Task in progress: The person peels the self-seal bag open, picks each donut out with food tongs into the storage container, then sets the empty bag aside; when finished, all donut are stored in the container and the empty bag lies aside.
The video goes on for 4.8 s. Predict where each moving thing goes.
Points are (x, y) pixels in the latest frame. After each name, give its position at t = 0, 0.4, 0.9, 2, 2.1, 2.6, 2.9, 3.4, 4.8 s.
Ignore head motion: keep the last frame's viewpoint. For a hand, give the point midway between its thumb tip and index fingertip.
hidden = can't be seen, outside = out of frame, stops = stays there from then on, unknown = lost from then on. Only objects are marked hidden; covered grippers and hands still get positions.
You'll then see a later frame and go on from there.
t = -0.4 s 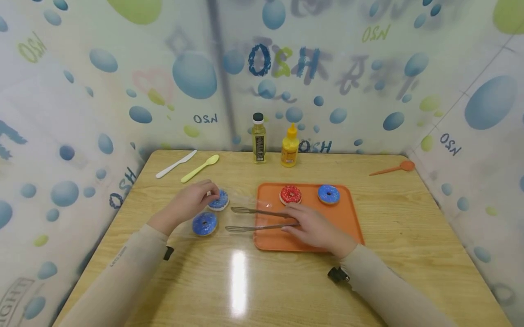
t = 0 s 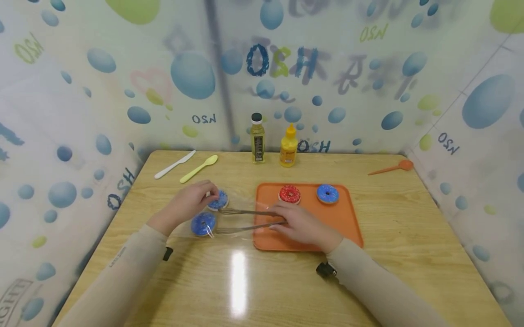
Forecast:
metal food tongs: (250, 221) (248, 218) (244, 219) (248, 220) (253, 221) (277, 221) (296, 222) (330, 221) (377, 226)
blue sprinkled donut with tan base: (203, 224) (203, 224) (203, 224) (210, 222) (214, 221) (235, 217) (254, 215) (285, 213) (328, 217)
right hand: (262, 220) (259, 219) (253, 219) (258, 222) (263, 222) (286, 224) (306, 226) (341, 227) (388, 231)

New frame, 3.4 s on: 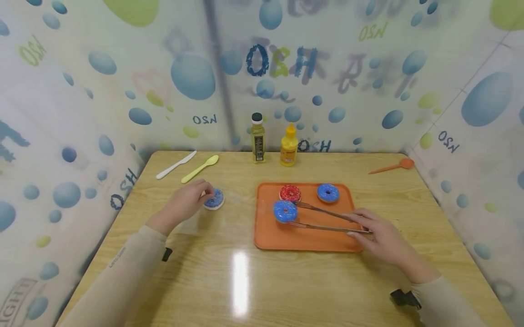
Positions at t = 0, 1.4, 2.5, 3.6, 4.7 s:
metal food tongs: (330, 220) (378, 225) (321, 217) (262, 214) (247, 203)
blue sprinkled donut with tan base: (286, 212) (329, 216) stops
right hand: (341, 226) (388, 230) (331, 221) (270, 218) (254, 205)

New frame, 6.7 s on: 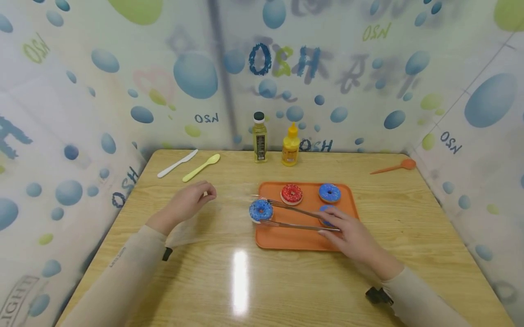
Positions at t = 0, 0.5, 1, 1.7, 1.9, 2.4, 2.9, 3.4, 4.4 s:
metal food tongs: (301, 219) (321, 224) (332, 227) (334, 230) (334, 229) (365, 203) (395, 204) (399, 206) (392, 209)
blue sprinkled donut with white base: (260, 211) (277, 213) (287, 217) (289, 222) stops
left hand: (210, 198) (209, 197) (207, 198) (204, 199) (204, 200) (203, 201) (201, 205) stops
right hand: (312, 223) (332, 228) (342, 231) (343, 234) (346, 233) (373, 213) (402, 213) (407, 214) (398, 216)

